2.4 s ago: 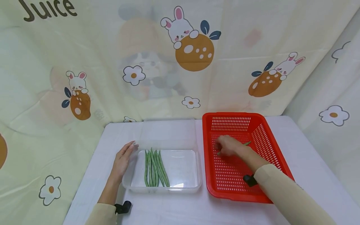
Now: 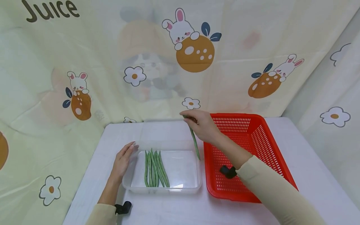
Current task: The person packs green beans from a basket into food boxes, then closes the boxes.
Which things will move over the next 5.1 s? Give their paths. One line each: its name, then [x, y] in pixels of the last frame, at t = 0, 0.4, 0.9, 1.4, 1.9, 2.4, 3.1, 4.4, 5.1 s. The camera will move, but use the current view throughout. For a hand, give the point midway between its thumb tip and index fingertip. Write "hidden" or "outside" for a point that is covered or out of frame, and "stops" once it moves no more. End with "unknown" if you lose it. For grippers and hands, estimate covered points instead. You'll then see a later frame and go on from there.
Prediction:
green bean: [194, 139] [182, 146] [172, 152] [166, 159] [166, 161] [166, 166] stops
left hand: [142, 143] [141, 143] [142, 143] [142, 143] [141, 142] [141, 142] [141, 119] [165, 128] [162, 129]
right hand: [188, 118] [179, 127] [171, 134] [166, 139] [167, 142] [167, 144] [177, 118] [190, 124] [190, 125]

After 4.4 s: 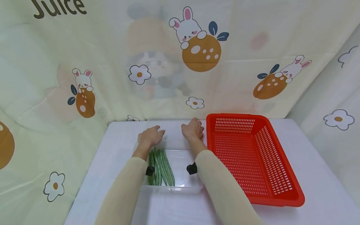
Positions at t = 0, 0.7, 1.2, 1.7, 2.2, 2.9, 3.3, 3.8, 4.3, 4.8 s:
translucent plastic box lid: [170, 134] [172, 134] [172, 132] [171, 131] [170, 128] [167, 123] [164, 120] [158, 113] [153, 105] [158, 104]
left hand: [168, 127] [165, 128] [162, 128] [160, 125] [155, 120] [150, 120] [147, 117] [139, 105] [124, 102] [121, 109]
right hand: [194, 124] [193, 125] [192, 126] [192, 126] [193, 120] [196, 119] [192, 115] [189, 106] [190, 97] [203, 96]

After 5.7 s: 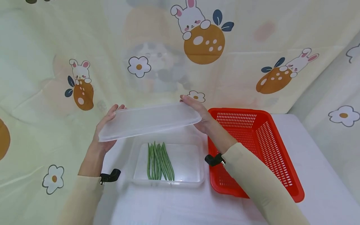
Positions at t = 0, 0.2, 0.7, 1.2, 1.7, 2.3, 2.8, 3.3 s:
translucent plastic box lid: [151, 120] [151, 130] [156, 140] [162, 149] [163, 154] [163, 152] [166, 156] [166, 156]
left hand: [125, 108] [129, 112] [134, 118] [141, 126] [145, 127] [145, 126] [148, 130] [148, 132]
right hand: [187, 99] [182, 105] [182, 113] [188, 123] [190, 129] [191, 128] [194, 132] [193, 133]

